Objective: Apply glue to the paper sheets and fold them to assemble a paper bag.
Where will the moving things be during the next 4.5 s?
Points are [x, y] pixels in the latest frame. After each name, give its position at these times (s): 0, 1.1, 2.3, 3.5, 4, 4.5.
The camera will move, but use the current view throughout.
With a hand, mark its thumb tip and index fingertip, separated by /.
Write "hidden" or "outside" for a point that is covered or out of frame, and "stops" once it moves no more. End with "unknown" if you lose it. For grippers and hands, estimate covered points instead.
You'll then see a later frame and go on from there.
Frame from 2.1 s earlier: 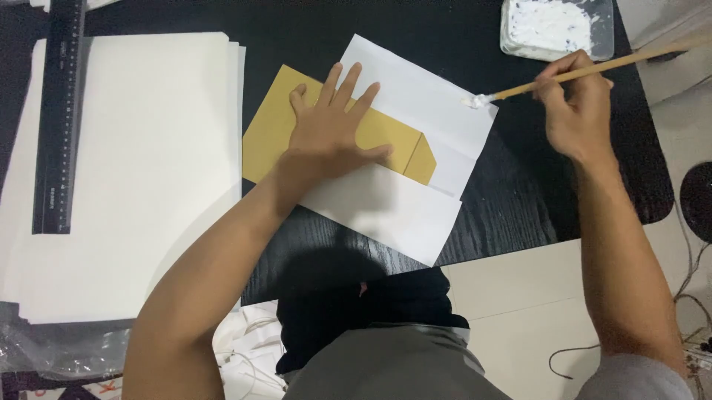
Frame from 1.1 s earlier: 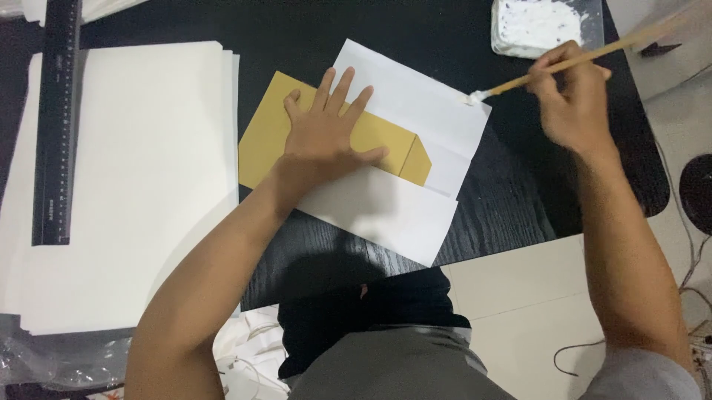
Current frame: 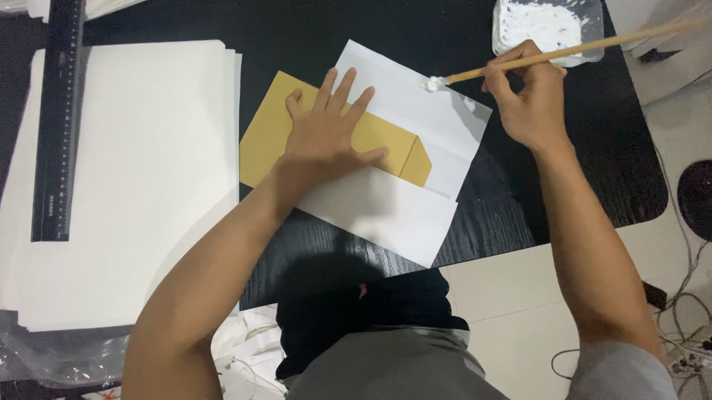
wooden glue brush: [562, 53] [578, 54] [599, 83] [606, 89] [557, 61] [585, 85]
right hand: [487, 65]/[492, 70] [515, 60]/[518, 59] [572, 71]/[579, 82] [567, 87]/[577, 98] [484, 63]/[486, 59] [535, 92]/[531, 86]

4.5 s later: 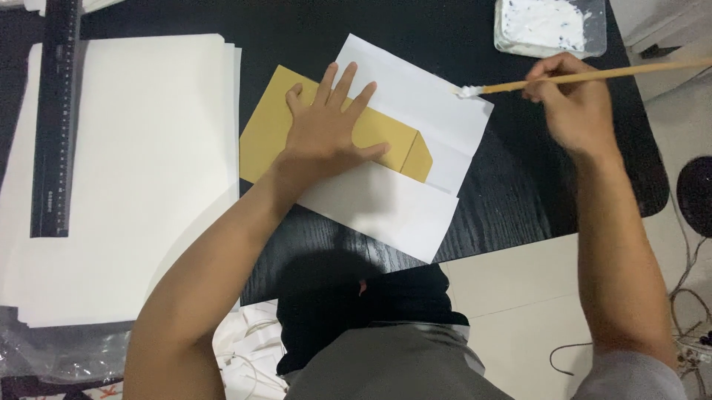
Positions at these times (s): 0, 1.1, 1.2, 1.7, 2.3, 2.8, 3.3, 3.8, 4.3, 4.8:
wooden glue brush: [585, 77] [559, 24] [522, 18] [496, 21] [635, 38] [631, 67] [635, 51] [606, 54] stops
left hand: [388, 144]/[374, 83] [387, 146]/[372, 85] [385, 147]/[371, 86] [385, 146]/[372, 87] [386, 148]/[374, 86] [395, 154]/[364, 105] [388, 150]/[357, 109] [344, 57]/[331, 70] [213, 5]/[215, 50] [302, 204]/[308, 197]
right hand: [535, 85]/[532, 78] [493, 23]/[493, 33] [458, 22]/[464, 28] [437, 32]/[437, 37] [612, 29]/[615, 37] [614, 50]/[612, 61] [618, 39]/[613, 45] [569, 77]/[572, 91] [373, 180]/[361, 165] [368, 182]/[357, 170]

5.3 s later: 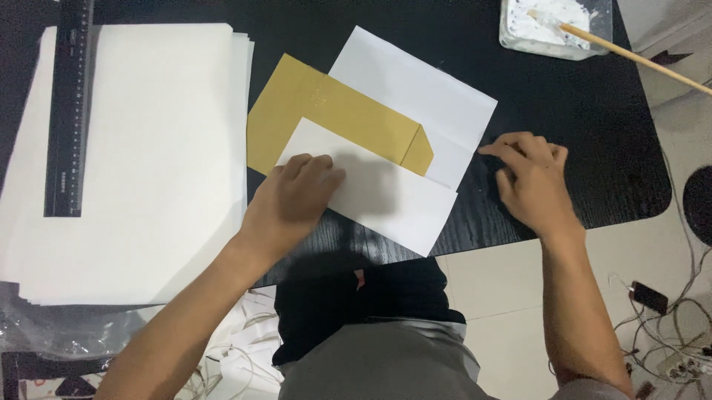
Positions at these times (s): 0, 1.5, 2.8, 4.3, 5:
folded white paper sheet: [390, 141] [389, 143] [384, 134] [388, 133] [378, 123]
yellow-brown envelope template: [332, 132] [332, 132] [332, 132] [332, 132] [315, 64]
left hand: [319, 194]/[329, 183] [333, 207]/[342, 194] [359, 182]/[371, 153] [365, 162]/[358, 120] [336, 134]/[322, 67]
right hand: [501, 169]/[484, 156] [442, 57]/[442, 65] [399, 131]/[395, 130] [410, 190]/[436, 149] [445, 124]/[436, 108]

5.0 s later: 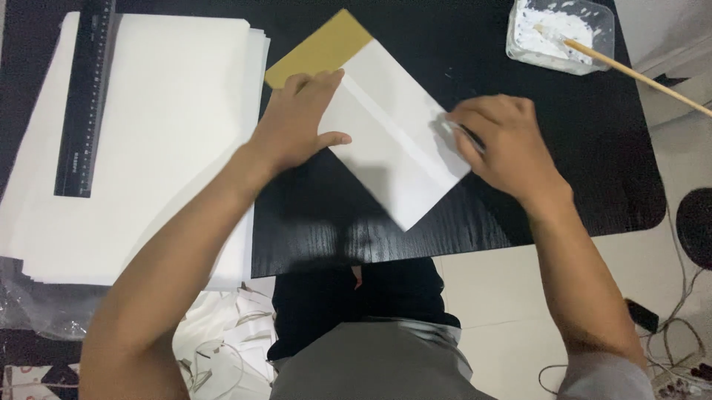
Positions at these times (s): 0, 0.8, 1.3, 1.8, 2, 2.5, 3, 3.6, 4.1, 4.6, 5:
folded white paper sheet: [390, 131] [380, 145] [366, 137] [365, 131] [366, 129] [366, 129] [367, 130] [368, 127] [362, 124] [357, 114] [355, 116]
yellow-brown envelope template: [336, 72] [322, 21] [329, 39] stops
left hand: [348, 139]/[338, 75] [331, 105]/[338, 92] [339, 126]/[366, 134] [342, 137]/[362, 140] [334, 103]/[341, 85] [334, 89]/[340, 59] [338, 85]/[347, 64] [337, 139]/[361, 128] [355, 155]/[361, 151] [348, 188]/[369, 189] [364, 199]/[364, 188]
right hand: [454, 135]/[447, 119] [377, 91]/[349, 79] [375, 80]/[350, 69] [372, 76]/[359, 55] [374, 84]/[356, 70] [369, 89]/[352, 67] [369, 86]/[359, 58] [374, 80]/[360, 53] [368, 78]/[356, 48] [362, 66]/[352, 39] [361, 67]/[351, 37]

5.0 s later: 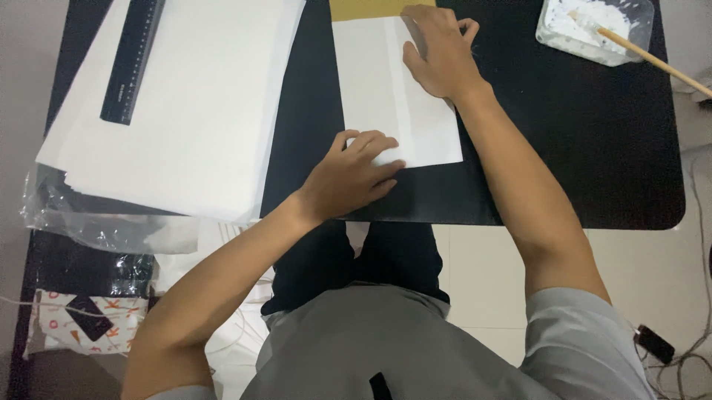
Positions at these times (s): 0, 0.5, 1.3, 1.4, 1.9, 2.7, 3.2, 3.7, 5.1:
folded white paper sheet: [397, 93] [410, 84] [418, 101] [420, 103] [421, 100] [416, 96] stops
left hand: [395, 177]/[398, 165] [395, 180]/[402, 135] [383, 103]/[398, 104] [384, 106]/[400, 104] [384, 104]/[397, 104] [392, 122]/[389, 123] [397, 115]/[402, 117] [393, 91]/[396, 106] [389, 105]/[387, 107]
right hand: [409, 46]/[403, 14] [459, 18]/[444, 6] [444, 220]/[452, 183] [431, 229]/[446, 182] [379, 221]/[397, 187] [371, 207]/[389, 170] [375, 194]/[403, 180] [380, 186]/[402, 170] [476, 100]/[473, 90]

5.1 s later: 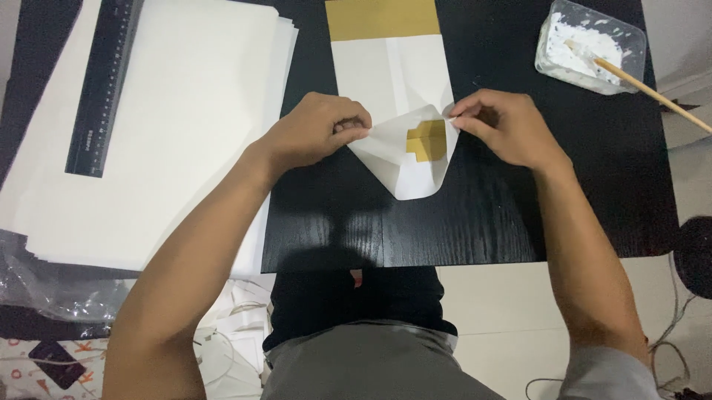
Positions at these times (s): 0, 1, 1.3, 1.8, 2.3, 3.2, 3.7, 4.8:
folded white paper sheet: [394, 113] [395, 111] [396, 112] [396, 109] [395, 111] [397, 110] [397, 107] [396, 98]
left hand: [369, 128]/[368, 129] [355, 126]/[364, 117] [356, 126]/[365, 118] [364, 111]/[373, 115] [370, 112]/[375, 119] [355, 128]/[361, 122] [354, 126]/[361, 120] [356, 119]/[358, 122]
right hand: [456, 120]/[452, 109] [443, 124]/[441, 117] [437, 129]/[439, 115] [394, 157]/[384, 143] [388, 161]/[371, 130] [451, 125]/[456, 116] [455, 117]/[449, 109] [452, 154]/[443, 142]

